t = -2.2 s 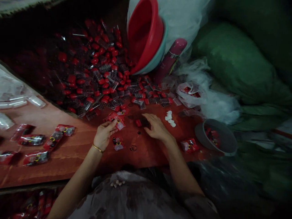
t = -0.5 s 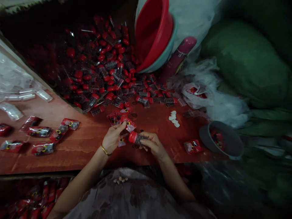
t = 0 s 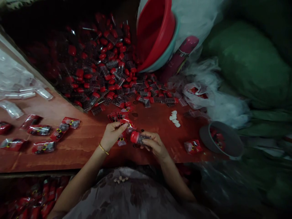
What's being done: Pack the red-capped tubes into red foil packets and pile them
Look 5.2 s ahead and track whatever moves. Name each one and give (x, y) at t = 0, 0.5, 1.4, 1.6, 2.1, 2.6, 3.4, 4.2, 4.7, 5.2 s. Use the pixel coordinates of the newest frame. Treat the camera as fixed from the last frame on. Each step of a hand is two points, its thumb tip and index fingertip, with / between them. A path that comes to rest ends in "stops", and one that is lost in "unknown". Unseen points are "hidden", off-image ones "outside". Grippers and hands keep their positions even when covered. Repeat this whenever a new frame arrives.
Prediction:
red foil packet: (128, 126) (129, 127) (130, 120) (129, 120) (126, 118) (121, 121) (94, 119) (54, 123) stops
red-capped tube: (139, 138) (138, 138) (139, 130) (138, 130) (134, 128) (130, 129) hidden hidden hidden hidden
red foil packet: (121, 141) (121, 141) (121, 141) (121, 141) (121, 141) (121, 141) (121, 141) (121, 141) (121, 131) (125, 122)
left hand: (129, 126)/(127, 130) (128, 125)/(128, 131) (135, 131)/(133, 127) (131, 127)/(130, 128) (130, 122)/(131, 126) (132, 124)/(134, 123) (104, 117)/(108, 118) (121, 137)/(123, 135) (121, 133)/(123, 129) (124, 126)/(125, 120)
right hand: (142, 140)/(139, 141) (141, 139)/(138, 141) (139, 133)/(137, 134) (137, 133)/(136, 135) (134, 132)/(131, 130) (129, 132)/(126, 131) (120, 116)/(123, 113) (135, 131)/(132, 127) (131, 137)/(129, 131) (131, 126)/(133, 128)

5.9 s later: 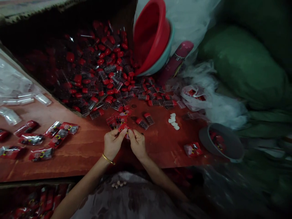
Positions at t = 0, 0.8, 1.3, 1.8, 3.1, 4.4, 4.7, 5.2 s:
red foil packet: (125, 130) (125, 127) (128, 131) (126, 130) (127, 129) (40, 125) stops
red-capped tube: (142, 123) (142, 126) (142, 142) (138, 138) (133, 135) hidden hidden hidden
left hand: (126, 130)/(127, 128) (121, 125)/(120, 128) (125, 128)/(125, 128) (132, 133)/(129, 131) (135, 133)/(138, 134) (123, 124)/(124, 123) (123, 123)/(124, 118) (124, 118)/(125, 119)
right hand: (130, 130)/(131, 140) (141, 129)/(144, 125) (144, 142)/(142, 139) (139, 138)/(139, 135) (131, 139)/(132, 140) (136, 127)/(136, 123) (129, 129)/(129, 125) (132, 131)/(130, 128)

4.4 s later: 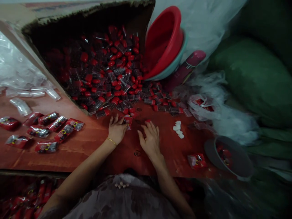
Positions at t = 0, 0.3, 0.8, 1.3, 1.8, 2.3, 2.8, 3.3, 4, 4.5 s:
red foil packet: (127, 123) (127, 123) (128, 123) (127, 123) (134, 121) (134, 129) (135, 126) (134, 124) (135, 131) (135, 126)
red-capped tube: (150, 123) (150, 123) (150, 123) (150, 123) (150, 123) (150, 123) (150, 123) (151, 127) (145, 142) (144, 136)
left hand: (127, 126)/(128, 125) (128, 125)/(128, 120) (128, 120)/(129, 121) (127, 120)/(130, 120) (134, 122)/(132, 116) (138, 129)/(135, 132) (138, 128)/(134, 128) (132, 123)/(127, 125) (133, 129)/(131, 130) (142, 136)/(137, 133)
right hand: (140, 131)/(140, 126) (133, 132)/(133, 128) (136, 134)/(134, 131) (137, 135)/(135, 133) (137, 125)/(133, 127) (141, 129)/(140, 138) (140, 128)/(139, 137) (150, 128)/(151, 126) (141, 144)/(142, 146) (141, 138)/(141, 139)

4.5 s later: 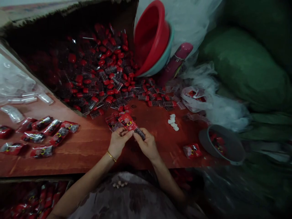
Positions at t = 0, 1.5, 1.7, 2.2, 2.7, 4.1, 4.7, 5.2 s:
red foil packet: (128, 123) (125, 125) (122, 126) (126, 121) (131, 123) (40, 124) stops
red-capped tube: (138, 131) (132, 134) (127, 133) (132, 129) (136, 129) hidden hidden hidden
left hand: (134, 132)/(131, 129) (135, 130)/(136, 127) (128, 125)/(132, 124) (130, 125)/(134, 125) (131, 125)/(135, 129) (85, 135)/(82, 126) (119, 128)/(117, 120) (121, 118)/(116, 117)
right hand: (135, 133)/(136, 135) (129, 134)/(128, 134) (128, 136)/(127, 135) (131, 133)/(130, 133) (133, 132)/(131, 133) (147, 97)/(152, 92) (140, 110)/(143, 102) (142, 116)/(141, 112)

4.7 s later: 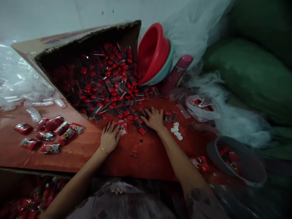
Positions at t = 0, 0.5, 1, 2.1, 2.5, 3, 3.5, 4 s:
red foil packet: hidden hidden (123, 132) (122, 130) (123, 129) (125, 124) (126, 128) (125, 129)
left hand: (120, 132)/(119, 124) (123, 122)/(118, 121) (122, 119)/(120, 122) (119, 127)/(119, 121) (120, 130)/(120, 122) (124, 127)/(124, 130) (126, 131)/(126, 134) (128, 128)/(126, 130)
right hand: (141, 116)/(145, 109) (142, 122)/(142, 118) (136, 128)/(133, 127) (126, 130)/(125, 133) (129, 127)/(130, 127) (127, 128)/(127, 132) (129, 132)/(128, 138) (132, 131)/(130, 134)

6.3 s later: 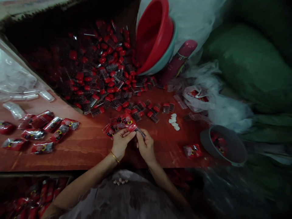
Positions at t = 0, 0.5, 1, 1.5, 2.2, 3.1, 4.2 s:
red foil packet: (129, 123) (127, 119) (126, 118) (128, 119) (131, 119) (131, 125) (139, 135)
red-capped tube: (139, 131) (134, 128) (132, 127) (132, 129) (136, 130) (138, 133) hidden
left hand: (136, 133)/(132, 129) (129, 127)/(129, 126) (131, 125)/(133, 124) (127, 125)/(132, 132) (135, 126)/(134, 133) (139, 129)/(140, 130) (137, 137)/(139, 131)
right hand: (138, 132)/(135, 133) (133, 132)/(132, 130) (132, 131)/(129, 132) (134, 131)/(131, 132) (138, 131)/(134, 131) (137, 134)/(133, 132) (142, 136)/(140, 136)

